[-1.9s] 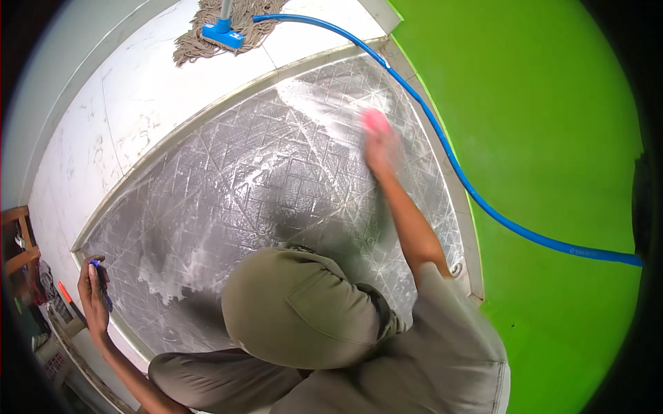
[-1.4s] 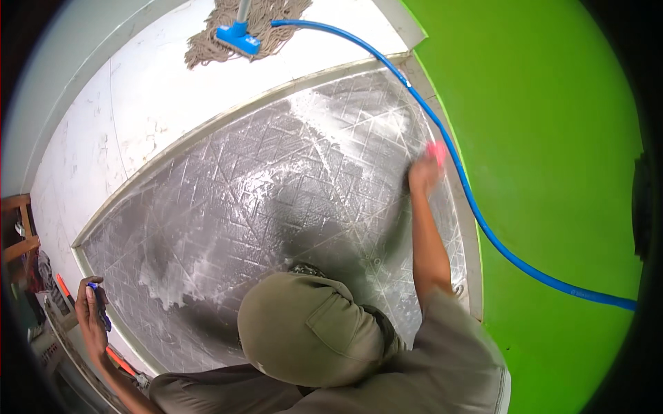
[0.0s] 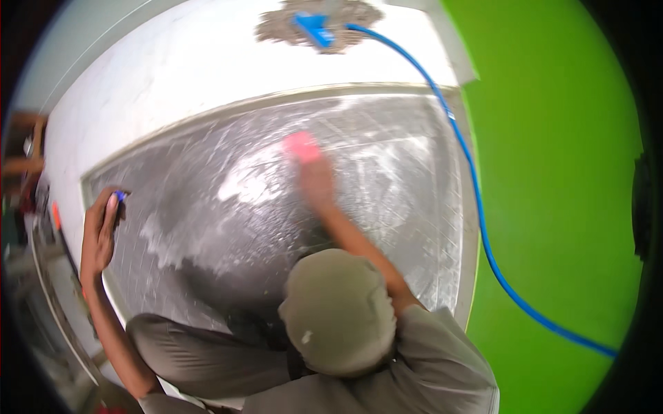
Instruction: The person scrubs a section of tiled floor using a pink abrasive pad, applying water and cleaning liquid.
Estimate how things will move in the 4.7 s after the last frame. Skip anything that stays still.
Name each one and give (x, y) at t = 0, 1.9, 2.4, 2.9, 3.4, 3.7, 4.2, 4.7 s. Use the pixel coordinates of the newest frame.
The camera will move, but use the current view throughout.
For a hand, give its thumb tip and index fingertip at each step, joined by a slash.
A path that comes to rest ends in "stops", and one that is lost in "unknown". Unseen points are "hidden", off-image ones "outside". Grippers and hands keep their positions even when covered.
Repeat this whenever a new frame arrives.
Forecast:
pink scrub brush: (304, 148) (302, 113) (200, 166) (423, 176) (420, 136) (387, 108) (315, 100) (391, 97)
blue detergent sachet: (119, 201) (68, 316) (71, 324) (87, 212) (212, 52) (255, 65) (302, 62) (297, 62)
left hand: (112, 191)/(124, 195) (62, 311)/(76, 306) (64, 319)/(76, 314) (90, 208)/(96, 204) (226, 59)/(238, 48) (278, 69)/(291, 62) (325, 65)/(334, 58) (319, 64)/(326, 56)
right hand: (293, 159)/(299, 151) (297, 127)/(305, 117) (201, 175)/(203, 165) (415, 176)/(423, 168) (401, 131)/(409, 128) (383, 113)/(393, 103) (326, 96)/(349, 106) (404, 94)/(418, 100)

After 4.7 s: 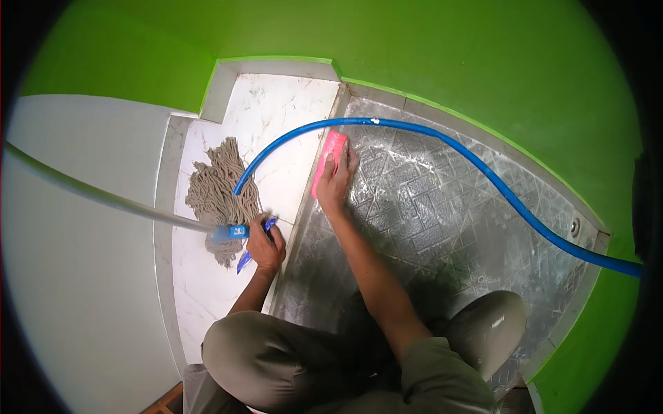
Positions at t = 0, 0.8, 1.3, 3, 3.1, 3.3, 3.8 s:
pink scrub brush: (329, 162) (541, 193) (477, 174) (436, 151) (399, 166) (503, 221) (392, 231)
blue detergent sachet: (257, 243) (256, 239) (255, 238) (269, 214) (272, 210) (265, 218) (260, 211)
left hand: (267, 220)/(261, 210) (269, 216)/(262, 205) (269, 214)/(260, 204) (269, 212)/(260, 200) (275, 209)/(267, 198) (261, 214)/(252, 203) (263, 208)/(253, 200)
right hand: (331, 145)/(345, 127) (528, 182)/(535, 182) (471, 179)/(477, 168) (426, 159)/(439, 150) (396, 181)/(403, 166) (482, 227)/(486, 224) (401, 239)/(406, 224)

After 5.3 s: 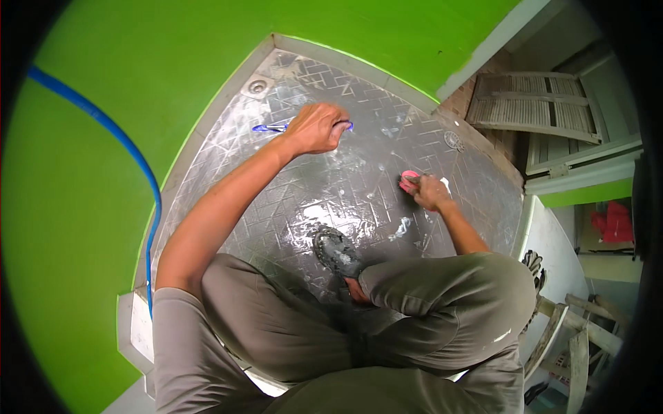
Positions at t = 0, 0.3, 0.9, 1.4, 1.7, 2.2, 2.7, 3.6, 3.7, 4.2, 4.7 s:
pink scrub brush: (410, 181) (406, 184) (390, 171) (379, 120) (294, 180) (297, 163) (330, 117) (364, 127) (368, 131) (299, 137) (213, 210)
blue detergent sachet: (295, 127) (310, 129) (306, 113) (183, 182) (189, 184) (205, 159) (192, 174) (190, 171) (197, 166) (146, 198) (98, 224)
left hand: (345, 126)/(340, 123) (356, 140)/(352, 138) (322, 105)/(313, 106) (174, 161)/(186, 166) (180, 168)/(194, 175) (190, 150)/(204, 155) (187, 159)/(198, 163) (180, 156)/(195, 158) (186, 151)/(202, 153) (128, 181)/(151, 178) (71, 208)/(95, 196)
right hand: (411, 189)/(412, 177) (408, 193)/(406, 181) (384, 179)/(385, 166) (367, 132)/(370, 121) (299, 175)/(301, 173) (299, 172)/(299, 169) (328, 129)/(327, 125) (365, 113)/(360, 110) (361, 120)/(366, 113) (299, 147)/(306, 147) (216, 210)/(210, 207)

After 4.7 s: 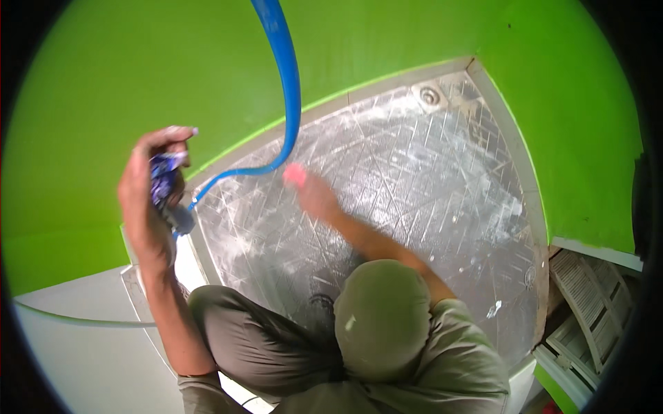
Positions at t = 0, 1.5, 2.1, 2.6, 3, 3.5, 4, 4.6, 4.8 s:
pink scrub brush: (295, 176) (347, 95) (297, 119) (311, 115) (291, 122) (260, 147) (238, 176) (289, 127) (399, 84)
blue detergent sachet: (166, 184) (87, 197) (65, 138) (59, 186) (49, 219) (53, 227) (68, 226) (66, 218) (70, 211)
left hand: (129, 146)/(177, 129) (52, 157)/(66, 138) (53, 124)/(63, 103) unknown
right hand: (299, 179)/(294, 171) (343, 92)/(366, 98) (306, 114)/(333, 114) (330, 104)/(350, 107) (293, 117)/(319, 120) (260, 141)/(284, 144) (246, 164)/(264, 165) (291, 119)/(317, 122) (411, 76)/(417, 85)

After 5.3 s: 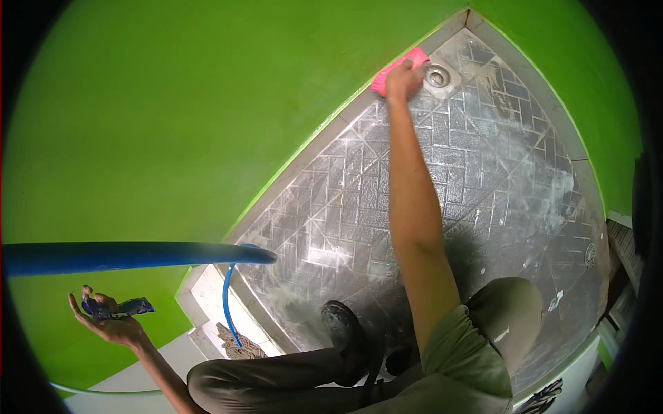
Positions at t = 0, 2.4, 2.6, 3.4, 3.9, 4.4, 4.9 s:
pink scrub brush: (400, 70) (547, 309) (535, 307) (483, 293) (511, 299) (532, 311) (565, 303)
blue detergent sachet: (116, 308) (562, 402) hidden (585, 320) (577, 301) (573, 319) (580, 305)
right hand: (397, 60)/(418, 65) (539, 300)/(541, 304) (461, 223)/(471, 220) (485, 298)/(484, 302) (502, 305)/(510, 298) (517, 307)/(526, 300) (564, 294)/(568, 295)

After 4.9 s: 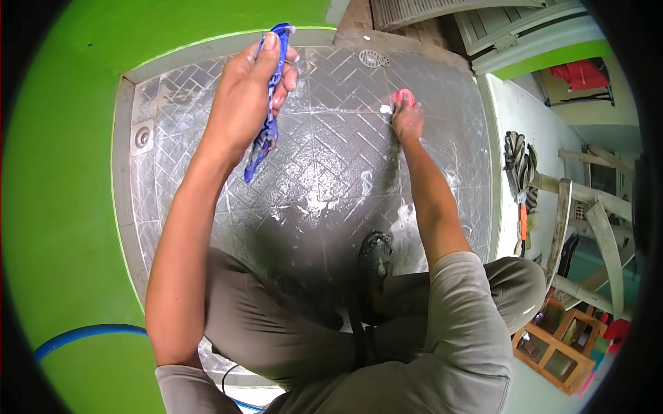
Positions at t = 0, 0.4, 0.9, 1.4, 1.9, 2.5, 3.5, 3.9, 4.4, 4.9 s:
pink scrub brush: (403, 101) (408, 103) (337, 109) (369, 97) (420, 154) (419, 154) (422, 152) (430, 141) (420, 169) (395, 175)
blue detergent sachet: (270, 103) (280, 91) (301, 62) (299, 90) (319, 92) (369, 100) (323, 96) (306, 110) (366, 130) (313, 155)
left hand: (277, 32)/(295, 56) (286, 34)/(301, 58) (308, 39)/(318, 64) (302, 70)/(303, 94) (367, 78)/(358, 76) (399, 99)/(389, 95) (351, 64)/(349, 73) (352, 66)/(351, 76) (376, 129)/(363, 126) (351, 147)/(348, 145)
right hand: (391, 99)/(398, 95) (396, 103)/(402, 100) (342, 111)/(353, 105) (365, 105)/(368, 94) (412, 156)/(419, 144) (414, 156)/(424, 146) (415, 152)/(424, 141) (428, 131)/(431, 124) (418, 172)/(418, 154) (395, 179)/(399, 165)

